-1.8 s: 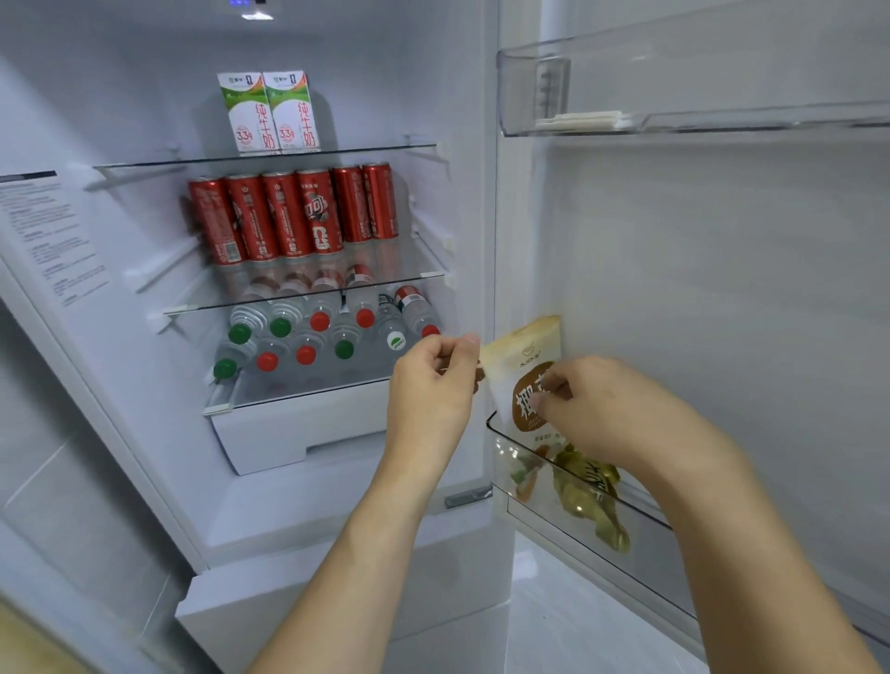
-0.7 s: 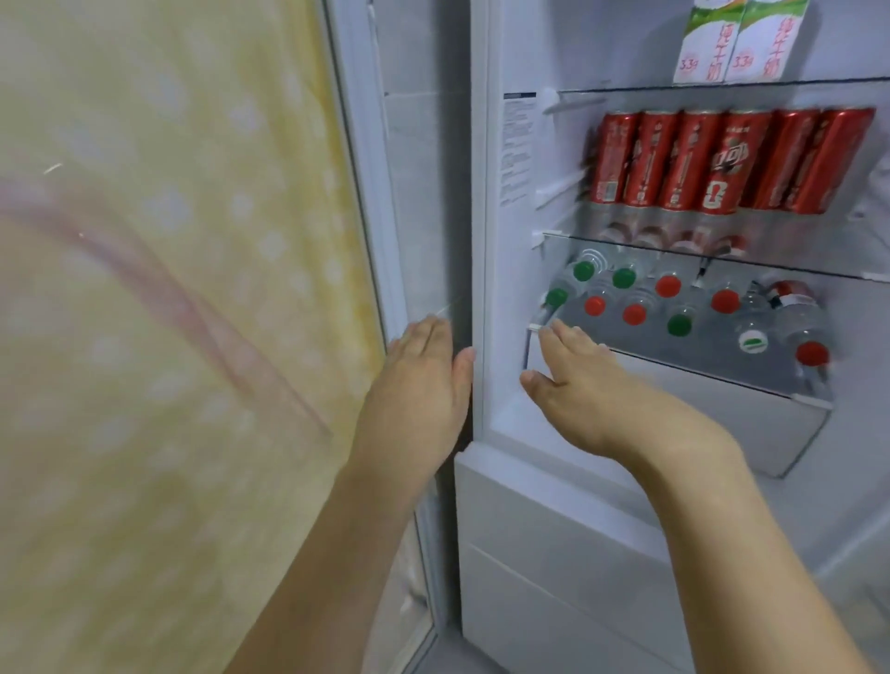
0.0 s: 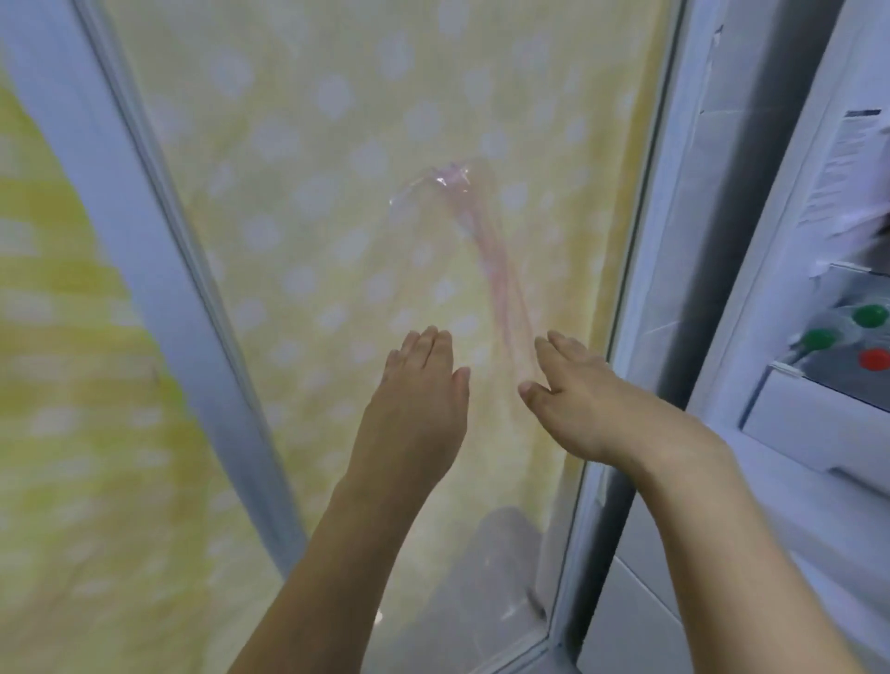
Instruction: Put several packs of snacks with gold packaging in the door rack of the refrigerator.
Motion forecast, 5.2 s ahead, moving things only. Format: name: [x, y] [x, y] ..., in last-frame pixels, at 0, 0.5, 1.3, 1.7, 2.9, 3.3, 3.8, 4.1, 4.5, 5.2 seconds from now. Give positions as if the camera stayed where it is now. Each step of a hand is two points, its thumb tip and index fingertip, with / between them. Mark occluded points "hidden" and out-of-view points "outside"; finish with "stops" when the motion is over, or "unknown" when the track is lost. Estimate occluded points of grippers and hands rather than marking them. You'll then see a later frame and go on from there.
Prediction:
left hand: [460, 367]/[440, 329] [264, 405]/[234, 362] outside unknown
right hand: [522, 374]/[539, 327] [337, 401]/[340, 351] outside unknown

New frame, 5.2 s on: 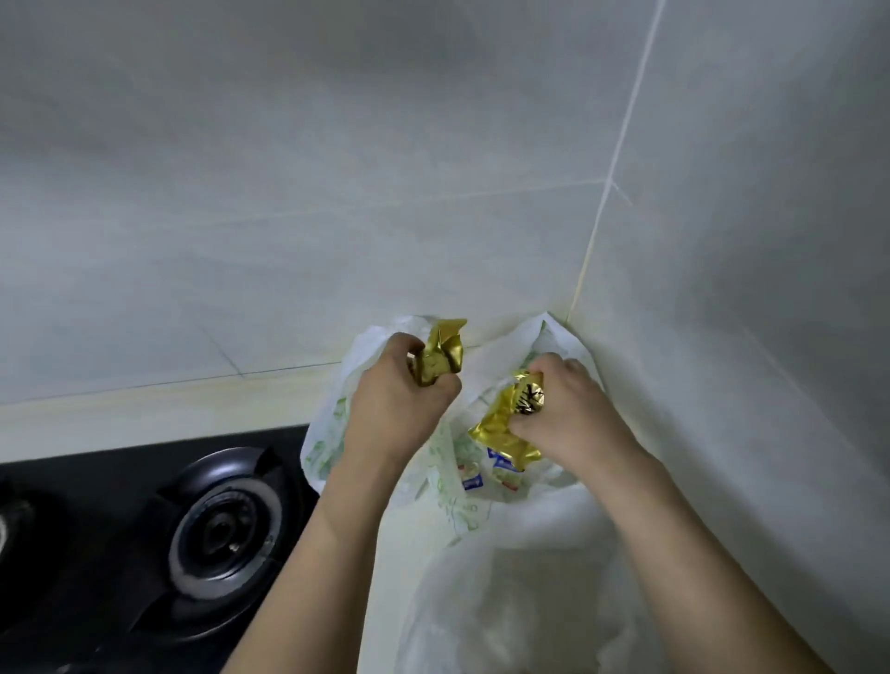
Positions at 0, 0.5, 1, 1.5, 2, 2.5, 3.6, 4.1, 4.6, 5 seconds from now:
gold foil snack packs: [438, 354] [208, 450] outside hidden hidden hidden hidden hidden hidden hidden
gold foil snack packs: [510, 417] [344, 486] outside hidden hidden hidden hidden hidden hidden hidden
left hand: [449, 376]/[431, 354] [221, 494]/[201, 467] outside unknown
right hand: [511, 416]/[525, 372] [340, 487]/[340, 409] outside unknown

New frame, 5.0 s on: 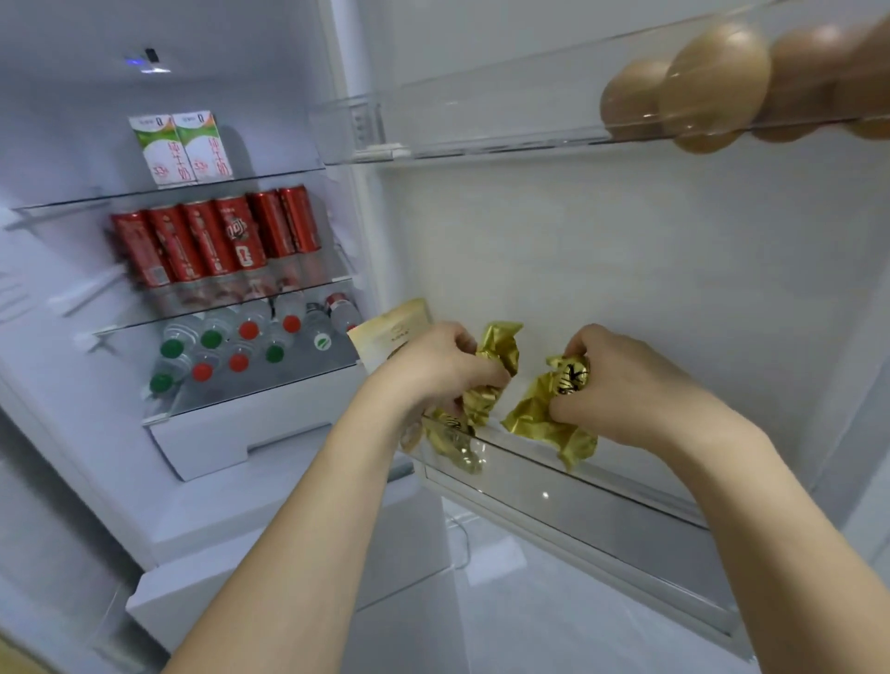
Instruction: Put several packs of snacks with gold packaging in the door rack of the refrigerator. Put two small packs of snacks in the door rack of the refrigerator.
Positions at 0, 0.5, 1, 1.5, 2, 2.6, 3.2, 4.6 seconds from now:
gold foil snack packs: [491, 368] [516, 419] [506, 430] [503, 434] [500, 438] [470, 462] [470, 462] hidden
gold foil snack packs: [552, 407] [557, 438] [532, 449] [530, 454] [527, 461] [527, 494] [527, 494] hidden
left hand: [516, 381]/[483, 364] [516, 433]/[495, 414] [508, 430]/[493, 422] [512, 426]/[497, 419] [496, 424]/[490, 408] [426, 395]/[416, 369] [182, 503]/[152, 460] unknown
right hand: [549, 403]/[563, 363] [557, 433]/[559, 407] [539, 442]/[544, 428] [539, 449]/[551, 451] [543, 443]/[553, 461] [467, 411]/[471, 376] [251, 487]/[261, 417] unknown

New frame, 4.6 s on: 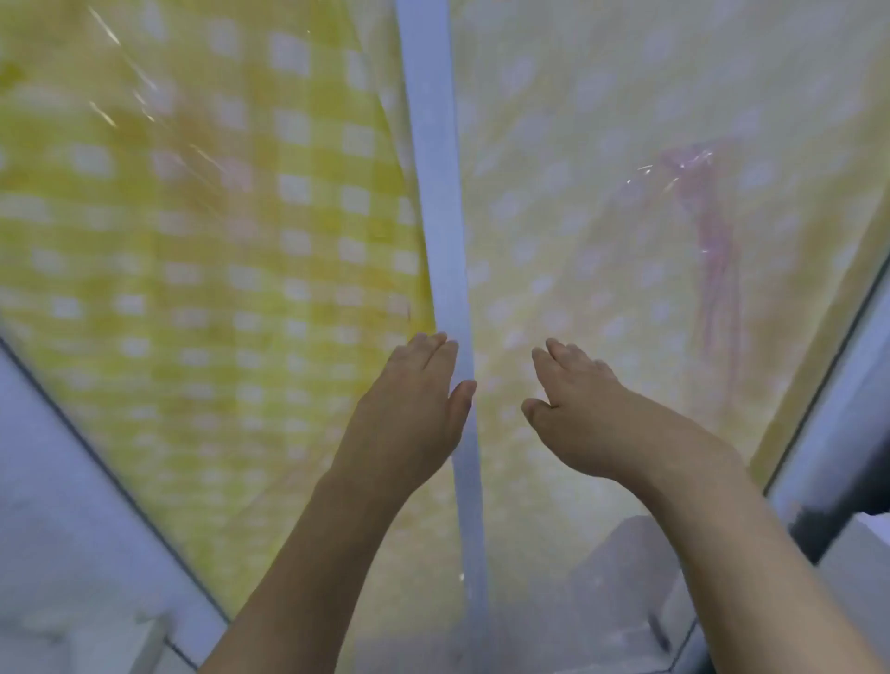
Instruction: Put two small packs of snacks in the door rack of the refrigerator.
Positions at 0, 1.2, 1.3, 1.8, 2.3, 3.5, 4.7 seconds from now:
left hand: [468, 381]/[444, 361] outside outside unknown
right hand: [526, 390]/[535, 338] outside outside outside outside outside outside

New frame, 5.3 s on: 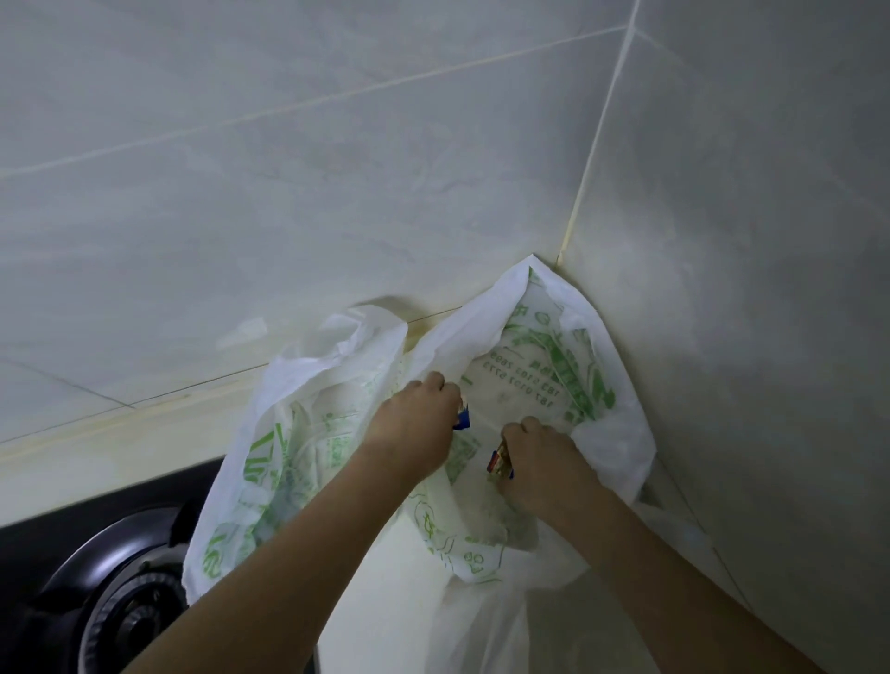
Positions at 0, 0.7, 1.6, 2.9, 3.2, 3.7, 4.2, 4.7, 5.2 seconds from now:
small blue and gold snack pack: [460, 416] [451, 404] outside hidden hidden hidden hidden hidden hidden
small blue, red and gold snack pack: [501, 461] [495, 457] outside hidden hidden hidden hidden hidden hidden
left hand: [442, 414]/[451, 397] [439, 408]/[437, 391] outside unknown
right hand: [493, 470]/[505, 439] [493, 463]/[499, 435] outside unknown

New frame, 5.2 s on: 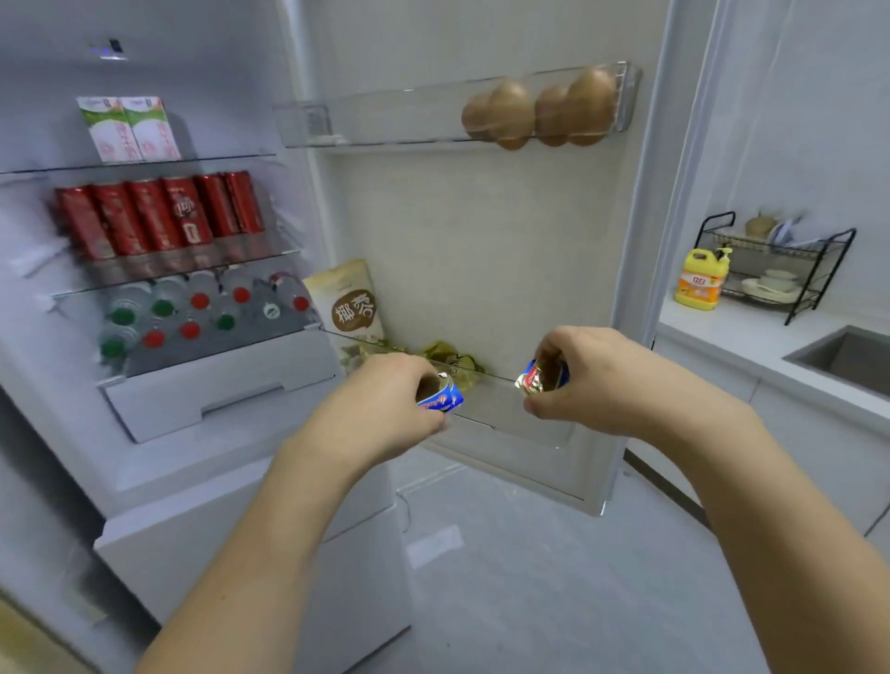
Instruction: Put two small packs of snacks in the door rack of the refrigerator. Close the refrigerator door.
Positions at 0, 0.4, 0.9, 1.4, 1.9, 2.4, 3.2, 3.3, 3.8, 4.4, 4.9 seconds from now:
small blue and gold snack pack: [441, 393] [467, 319] [489, 367] [500, 394] [486, 403] [485, 403] [485, 403] [485, 403] hidden hidden hidden
small blue, red and gold snack pack: [537, 377] [505, 346] [510, 373] [520, 388] [515, 383] [538, 389] [538, 389] [538, 389] [538, 389] [538, 389] hidden
white refrigerator door: [487, 243] [487, 243] [487, 243] [487, 243] [487, 243] [487, 243] [487, 243] [487, 243] [489, 219] [454, 233] [359, 267]
left hand: [446, 415]/[428, 399] [470, 337]/[468, 318] [478, 377]/[487, 367] [483, 404]/[488, 393] [484, 398]/[483, 392] [478, 337]/[471, 312] [625, 256]/[592, 215] [639, 247]/[597, 210] [617, 244]/[603, 261] [544, 278]/[533, 294] [433, 270]/[377, 225]
right hand: [526, 396]/[538, 373] [509, 366]/[520, 353] [518, 383]/[528, 375] [523, 408]/[530, 397] [515, 394]/[531, 382] [505, 310]/[512, 284] [713, 181]/[741, 123] [700, 182]/[727, 136] [699, 170]/[691, 151] [654, 189]/[670, 176] [545, 222]/[501, 168]

